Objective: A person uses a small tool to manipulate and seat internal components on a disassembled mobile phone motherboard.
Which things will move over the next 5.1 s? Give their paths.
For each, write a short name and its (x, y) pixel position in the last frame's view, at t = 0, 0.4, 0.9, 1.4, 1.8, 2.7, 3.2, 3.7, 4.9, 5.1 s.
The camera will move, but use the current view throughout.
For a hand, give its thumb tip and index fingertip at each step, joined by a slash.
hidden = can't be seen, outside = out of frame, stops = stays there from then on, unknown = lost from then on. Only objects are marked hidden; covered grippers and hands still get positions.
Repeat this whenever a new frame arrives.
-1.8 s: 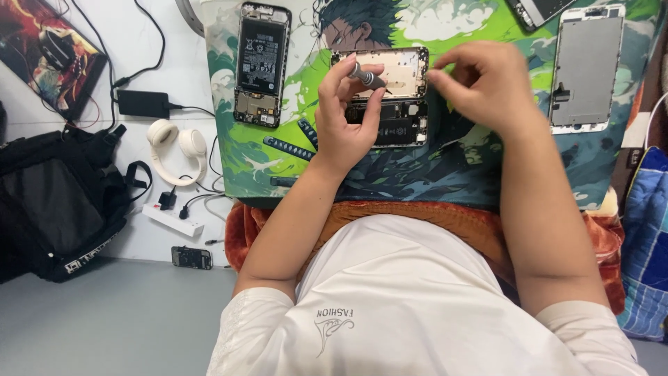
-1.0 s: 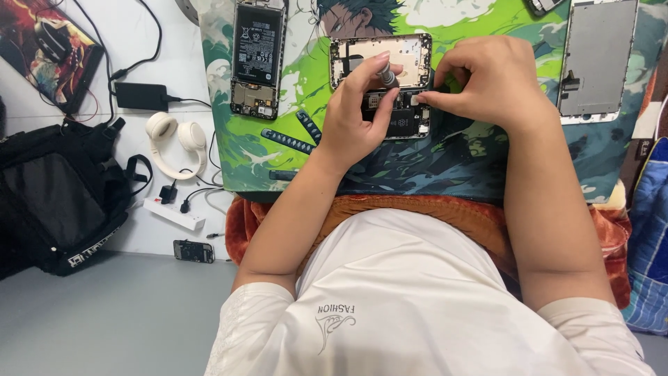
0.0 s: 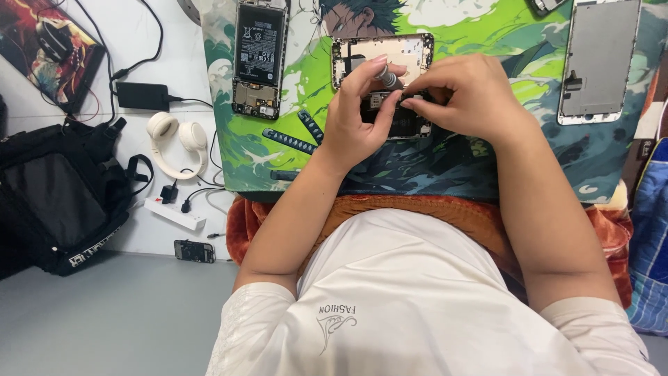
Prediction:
small gray precision screwdriver: (389, 79) (391, 83) (391, 82) (397, 85) (404, 94) (387, 74) (387, 73) (389, 74) (387, 77) (391, 81)
left hand: (398, 96)/(383, 65) (401, 97)/(387, 67) (401, 99)/(388, 67) (404, 99)/(397, 72) (414, 102)/(415, 77) (397, 90)/(382, 56) (396, 89)/(384, 54) (397, 90)/(386, 57) (399, 93)/(381, 60) (402, 97)/(388, 67)
right hand: (407, 100)/(407, 96) (407, 99)/(408, 98) (408, 98)/(409, 101) (409, 98)/(414, 103) (409, 102)/(414, 101) (424, 98)/(450, 94) (424, 98)/(448, 94) (424, 98)/(443, 92) (404, 96)/(409, 100) (407, 98)/(409, 100)

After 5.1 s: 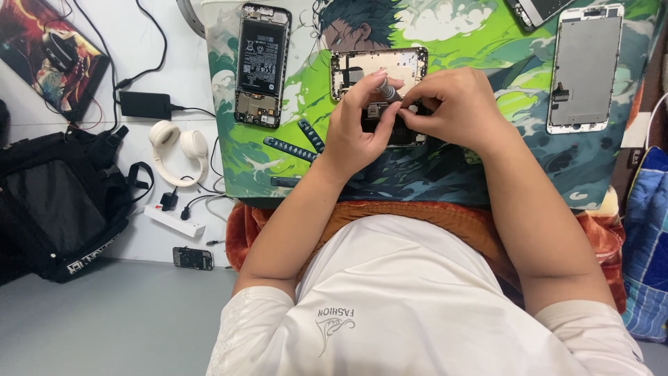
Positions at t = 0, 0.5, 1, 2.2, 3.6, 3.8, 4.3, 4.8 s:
small gray precision screwdriver: (387, 91) (397, 101) (396, 101) (390, 96) (389, 89) (391, 89) hidden hidden
left hand: (398, 106)/(384, 78) (402, 111)/(396, 92) (402, 110)/(395, 91) (399, 109)/(386, 84) (396, 101)/(387, 77) (397, 102)/(390, 76) (408, 98)/(406, 96) (410, 98)/(406, 98)
right hand: (403, 107)/(405, 109) (412, 110)/(412, 113) (412, 111)/(415, 115) (401, 108)/(405, 111) (421, 107)/(434, 103) stops

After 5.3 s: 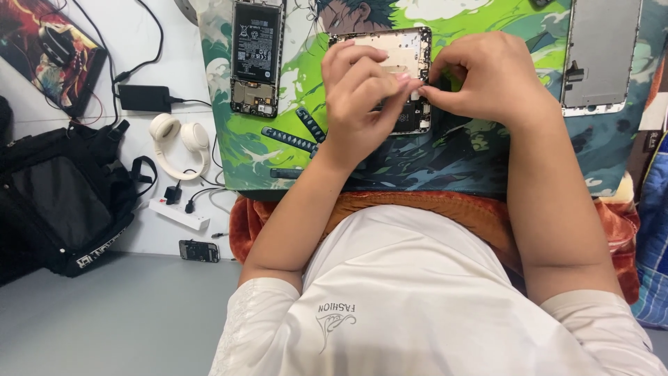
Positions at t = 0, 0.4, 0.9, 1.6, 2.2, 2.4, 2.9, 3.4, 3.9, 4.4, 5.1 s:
small gray precision screwdriver: hidden (400, 77) (348, 45) (373, 46) (377, 47) (372, 47) (380, 51) (381, 54) (386, 57) (390, 59) (387, 66)
left hand: (416, 80)/(402, 89) (409, 89)/(404, 58) (361, 55)/(323, 23) (389, 63)/(362, 28) (391, 63)/(366, 28) (388, 62)/(358, 28) (395, 67)/(367, 33) (395, 69)/(368, 38) (397, 72)/(376, 39) (401, 74)/(385, 40) (399, 82)/(375, 48)
right hand: (422, 90)/(436, 84) (425, 89)/(435, 85) (422, 91)/(434, 84) (419, 79)/(427, 75) (410, 74)/(413, 66) (409, 73)/(413, 65) (408, 70)/(409, 72) (409, 70)/(409, 73) (410, 73)/(408, 77) (409, 76)/(408, 80) (433, 80)/(452, 79)

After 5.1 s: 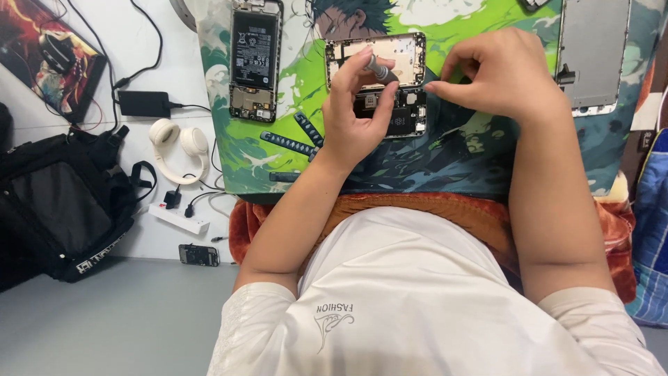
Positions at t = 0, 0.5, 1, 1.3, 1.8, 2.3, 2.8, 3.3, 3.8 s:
small gray precision screwdriver: (382, 72) (410, 89) (415, 90) hidden hidden hidden (329, 40) (342, 43) (345, 43)
left hand: (395, 88)/(370, 56) (419, 106)/(410, 77) (423, 106)/(418, 75) (440, 105)/(430, 104) (427, 102)/(434, 111) (442, 112)/(443, 93) (338, 52)/(299, 23) (354, 55)/(321, 27) (356, 55)/(326, 25)
right hand: (428, 85)/(447, 84) (426, 87)/(443, 82) (427, 86)/(443, 82) (429, 88)/(442, 83) (427, 89)/(441, 82) (442, 82)/(444, 83) (424, 85)/(442, 83) (427, 66)/(438, 73) (411, 72)/(414, 75)

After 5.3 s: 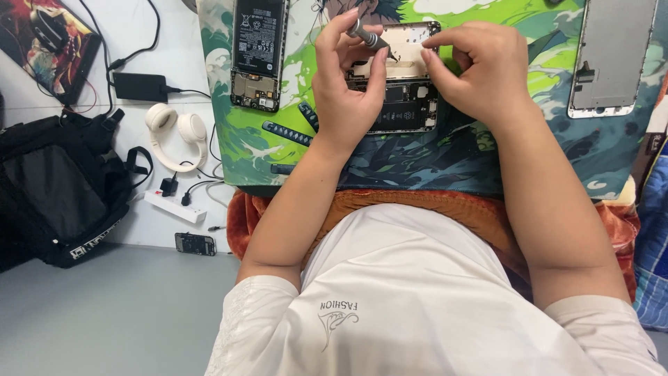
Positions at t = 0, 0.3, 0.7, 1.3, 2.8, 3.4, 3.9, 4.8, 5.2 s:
small gray precision screwdriver: (371, 40) (380, 47) (388, 50) (394, 57) (424, 92) hidden hidden (363, 32) (374, 32)
left hand: (385, 53)/(358, 19) (395, 60)/(363, 28) (399, 63)/(377, 29) (404, 71)/(382, 38) (429, 106)/(427, 76) (444, 112)/(452, 120) (455, 116)/(446, 122) (375, 44)/(341, 8) (389, 45)/(357, 8)
right hand: (424, 51)/(427, 49) (408, 66)/(413, 60) (410, 69)/(414, 72) (409, 80)/(415, 70) (436, 87)/(458, 84) (439, 84)/(456, 85) (438, 86)/(453, 82) (433, 86)/(453, 78) (415, 69)/(424, 66)

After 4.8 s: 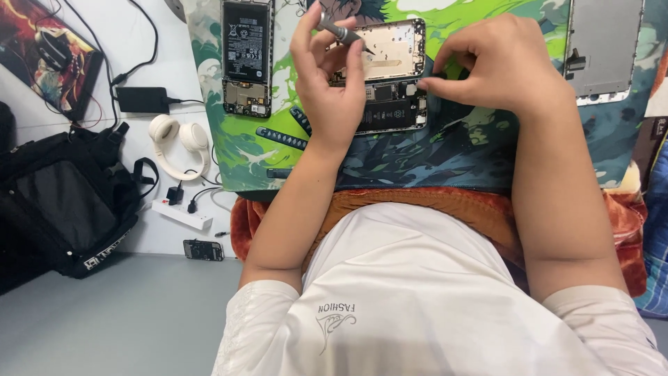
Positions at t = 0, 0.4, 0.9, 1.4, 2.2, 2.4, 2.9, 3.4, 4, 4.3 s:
small gray precision screwdriver: (344, 35) (355, 35) (353, 38) (359, 40) (364, 44) (362, 49) (412, 104) (413, 102) hidden hidden
left hand: (359, 46)/(320, 14) (372, 46)/(336, 13) (372, 48)/(329, 20) (378, 52)/(339, 20) (382, 56)/(348, 23) (379, 61)/(342, 31) (422, 116)/(416, 90) (424, 115)/(418, 88) (422, 122)/(430, 106) (427, 119)/(421, 119)
right hand: (422, 84)/(442, 74) (403, 68)/(411, 64) (387, 59)/(392, 57) (389, 56)/(389, 58) (389, 62)/(386, 57) (409, 66)/(414, 54) (427, 79)/(439, 80) (425, 79)/(437, 78) (423, 82)/(438, 80) (419, 82)/(436, 78)

